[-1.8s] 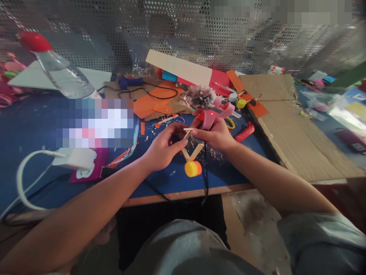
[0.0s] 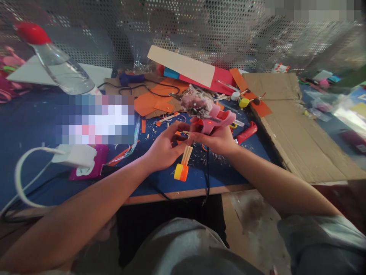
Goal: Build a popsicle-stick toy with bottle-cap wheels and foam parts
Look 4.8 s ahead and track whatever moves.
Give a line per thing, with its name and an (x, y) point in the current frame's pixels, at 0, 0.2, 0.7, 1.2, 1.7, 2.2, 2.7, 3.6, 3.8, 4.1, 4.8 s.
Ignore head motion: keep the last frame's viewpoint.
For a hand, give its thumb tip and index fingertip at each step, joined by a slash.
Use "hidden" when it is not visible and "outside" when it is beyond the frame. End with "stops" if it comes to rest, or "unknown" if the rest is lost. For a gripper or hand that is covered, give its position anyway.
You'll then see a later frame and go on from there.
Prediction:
popsicle-stick toy with bottle-cap wheels: (185, 156) (187, 157) (188, 157) (200, 150) (204, 146) (203, 143) (202, 142) (199, 141) (199, 143) (199, 142) (201, 141)
pink hot glue gun: (207, 118) (208, 120) (207, 123) (225, 102) (229, 102) (229, 102) (223, 104) (210, 108) (212, 107) (210, 107) (215, 106)
left hand: (196, 144)/(191, 133) (194, 145)/(190, 133) (194, 145)/(189, 135) (193, 140)/(192, 129) (192, 135)/(190, 124) (190, 135)/(189, 125) (191, 134)/(188, 125) (189, 133)/(186, 125) (190, 132)/(187, 126) (189, 130)/(187, 122) (190, 134)/(188, 125)
right hand: (189, 137)/(191, 126) (185, 141)/(194, 138) (184, 143)/(189, 139) (201, 122)/(204, 113) (200, 125)/(208, 111) (198, 126)/(209, 110) (197, 127)/(204, 112) (195, 135)/(195, 118) (197, 132)/(196, 114) (197, 132)/(196, 119) (195, 134)/(197, 114)

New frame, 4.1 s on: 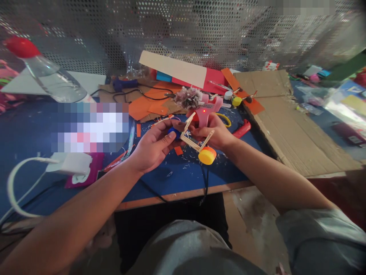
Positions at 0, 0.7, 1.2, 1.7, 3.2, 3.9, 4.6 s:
left hand: (180, 132)/(179, 124) (182, 136)/(181, 127) (183, 137)/(182, 127) (181, 134)/(179, 126) (183, 135)/(180, 127) (185, 139)/(182, 129) (179, 129)/(180, 125)
right hand: (190, 134)/(189, 120) (187, 136)/(189, 116) (188, 135)/(188, 118) (187, 138)/(185, 121) (185, 134)/(186, 116) (185, 139)/(188, 120) (190, 126)/(191, 112)

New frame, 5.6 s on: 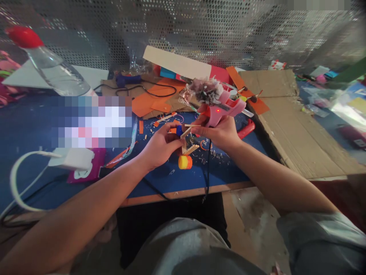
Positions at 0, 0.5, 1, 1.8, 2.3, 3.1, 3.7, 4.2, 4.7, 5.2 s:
popsicle-stick toy with bottle-cap wheels: (185, 146) (189, 145) (193, 150) (191, 160) (193, 160) (196, 163) (196, 162) (195, 162) (193, 155) (188, 151)
left hand: (187, 141)/(182, 129) (186, 139)/(184, 127) (184, 144)/(190, 129) (187, 152)/(197, 145) (192, 149)/(195, 149) (189, 153)/(200, 152) (190, 152)/(200, 147) (193, 152)/(195, 138) (187, 147)/(194, 147) (189, 142)/(187, 142)
right hand: (188, 136)/(196, 114) (192, 129)/(202, 110) (191, 130)/(198, 113) (188, 143)/(198, 120) (189, 140)/(198, 119) (186, 146)/(201, 119) (187, 144)/(202, 119) (188, 141)/(200, 120) (190, 131)/(199, 115) (189, 129)/(201, 114)

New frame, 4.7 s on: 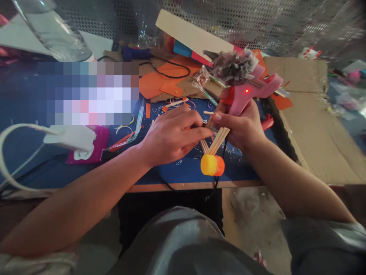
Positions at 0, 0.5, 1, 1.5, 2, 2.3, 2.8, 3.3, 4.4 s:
popsicle-stick toy with bottle-cap wheels: (208, 146) (202, 141) (196, 134) (198, 135) (201, 136) (201, 135) (204, 127) (211, 129) (212, 132)
pink hot glue gun: (243, 86) (255, 87) (258, 95) (257, 99) (259, 97) (257, 92) (249, 88) (255, 89) (239, 89)
left hand: (201, 136)/(210, 137) (204, 131)/(201, 131) (210, 129)/(194, 111) (204, 123)/(200, 117) (208, 127)/(200, 121) (206, 126)/(199, 121) (203, 116)/(190, 106) (212, 124)/(190, 112) (215, 131)/(201, 120)
right hand: (210, 118)/(220, 100) (209, 115)/(224, 98) (210, 115)/(223, 103) (211, 115)/(218, 107) (211, 112)/(221, 104) (217, 105)/(224, 100) (206, 117)/(221, 100) (204, 124)/(224, 99) (200, 124)/(213, 99)

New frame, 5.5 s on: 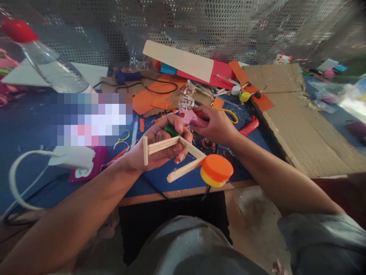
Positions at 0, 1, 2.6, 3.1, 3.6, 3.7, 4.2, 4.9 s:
popsicle-stick toy with bottle-cap wheels: (188, 151) (168, 111) (153, 102) (162, 106) (164, 107) (164, 106) (167, 107) (169, 108)
pink hot glue gun: (192, 115) (191, 130) (209, 116) stops
left hand: (192, 147)/(178, 134) (173, 119)/(156, 111) (150, 105)/(148, 113) (159, 110)/(157, 116) (160, 111)/(158, 117) stops
right hand: (190, 125)/(191, 113) (191, 138)/(196, 129) (198, 116)/(205, 124) (203, 115)/(209, 125) (216, 129)/(216, 127) (214, 126)/(217, 127) (210, 124)/(217, 127) (210, 124)/(220, 126)

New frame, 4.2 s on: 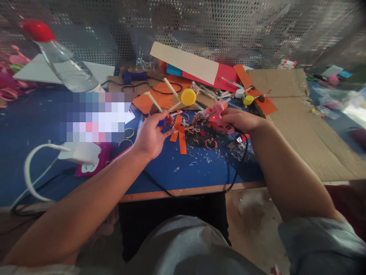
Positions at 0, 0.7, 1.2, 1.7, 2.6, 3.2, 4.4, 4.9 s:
popsicle-stick toy with bottle-cap wheels: (173, 107) (175, 108) (176, 108) (176, 109) (201, 127) (211, 139) stops
pink hot glue gun: (213, 115) (215, 116) (216, 114) (224, 105) (234, 94) (227, 103) (222, 102) (218, 103)
left hand: (167, 112)/(165, 116) (169, 111)/(166, 116) (170, 112)/(166, 117) (170, 113)/(167, 117) (193, 137)/(191, 132) (205, 142)/(201, 141) (204, 141)/(204, 139) (206, 144)/(197, 145)
right hand: (214, 125)/(221, 129) (214, 125)/(224, 128) (212, 126)/(225, 127) (219, 116)/(230, 118) (207, 111)/(210, 106) (197, 141)/(208, 117) (196, 135)/(205, 130) (196, 140)/(207, 129)

